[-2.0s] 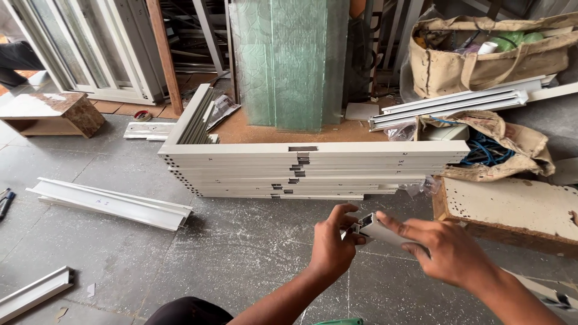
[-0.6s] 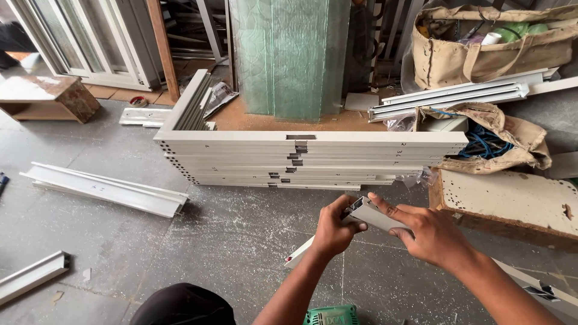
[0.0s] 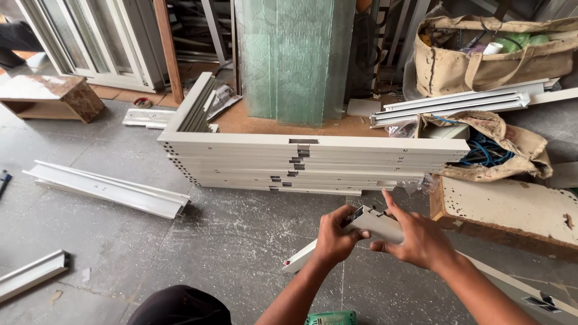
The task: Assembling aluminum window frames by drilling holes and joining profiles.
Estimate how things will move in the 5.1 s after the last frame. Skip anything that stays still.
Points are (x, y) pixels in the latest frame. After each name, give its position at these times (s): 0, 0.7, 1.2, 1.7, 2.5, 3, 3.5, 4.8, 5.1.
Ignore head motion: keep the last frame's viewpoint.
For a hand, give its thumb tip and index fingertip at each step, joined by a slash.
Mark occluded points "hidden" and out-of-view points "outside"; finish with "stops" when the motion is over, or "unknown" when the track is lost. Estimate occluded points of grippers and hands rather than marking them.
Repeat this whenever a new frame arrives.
left hand: (372, 232)/(361, 218) (377, 244)/(367, 222) (392, 241)/(371, 222) (388, 237)/(374, 229) (388, 239)/(369, 231) (386, 239)/(369, 230) (387, 241)/(368, 233) stops
right hand: (373, 251)/(387, 191) (384, 252)/(394, 241) (392, 247)/(404, 245) (396, 249)/(400, 243) (389, 263)/(387, 204) (382, 268)/(396, 245) (389, 227)/(386, 214) (375, 224)/(379, 213) (379, 223)/(381, 215)

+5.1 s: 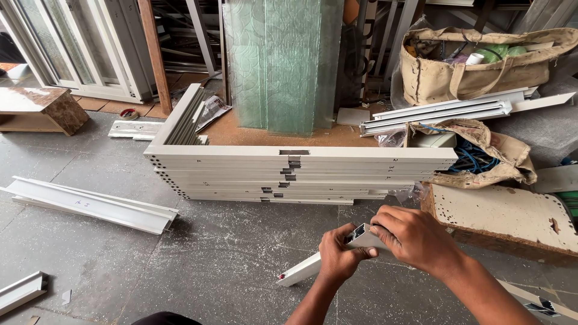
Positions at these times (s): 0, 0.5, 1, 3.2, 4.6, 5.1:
long white aluminum profile: (470, 278) (470, 278) (468, 282) (448, 280) (456, 284) (460, 282)
right hand: (373, 234)/(375, 226) (366, 238)/(374, 224) (379, 262)/(393, 259) unknown

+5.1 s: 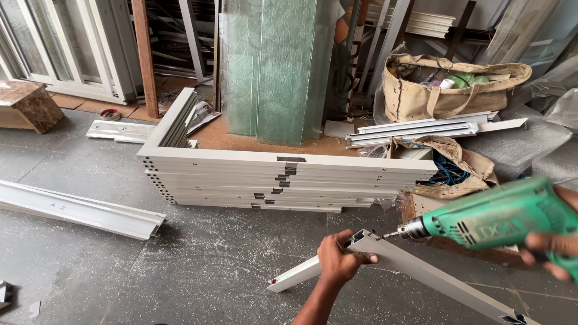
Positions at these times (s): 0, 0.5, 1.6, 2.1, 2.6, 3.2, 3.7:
long white aluminum profile: (447, 284) (444, 277) (448, 273) (445, 267) (441, 263) (442, 263) (438, 259)
green electric drill: hidden (481, 194) (477, 193) (471, 192) (470, 193) (467, 188) (465, 187)
left hand: (383, 259)/(364, 249) (383, 256)/(366, 246) (384, 256)/(367, 246) (384, 253)/(366, 244) (381, 252)/(359, 244) (374, 249)/(361, 242) (374, 247)/(356, 237)

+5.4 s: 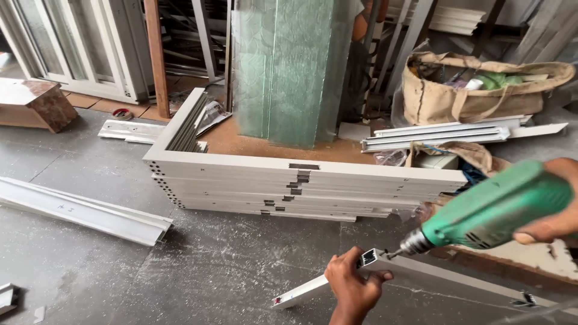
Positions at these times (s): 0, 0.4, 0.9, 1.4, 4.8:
long white aluminum profile: (462, 285) (471, 296) (477, 298) (477, 296) (467, 296)
green electric drill: (497, 209) (505, 234) (507, 245) (519, 245) (513, 235)
left hand: (392, 266)/(368, 269) (392, 276)/(369, 266) (387, 277)/(374, 270) (388, 276)/(374, 274) (392, 283)/(378, 284)
right hand: (525, 240)/(503, 206) (526, 258)/(517, 230) (522, 273)/(524, 247) (529, 277)/(534, 240) (542, 264)/(546, 209)

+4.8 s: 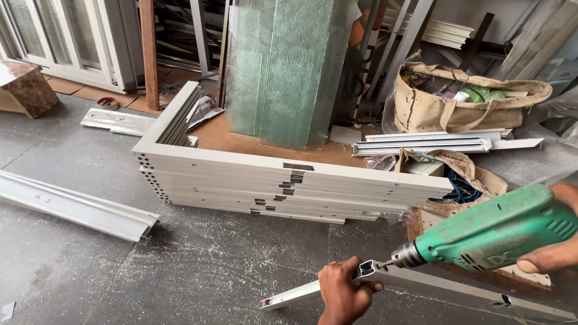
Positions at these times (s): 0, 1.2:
long white aluminum profile: (453, 291) (453, 275)
left hand: (382, 279)/(368, 279) (359, 260)/(352, 256)

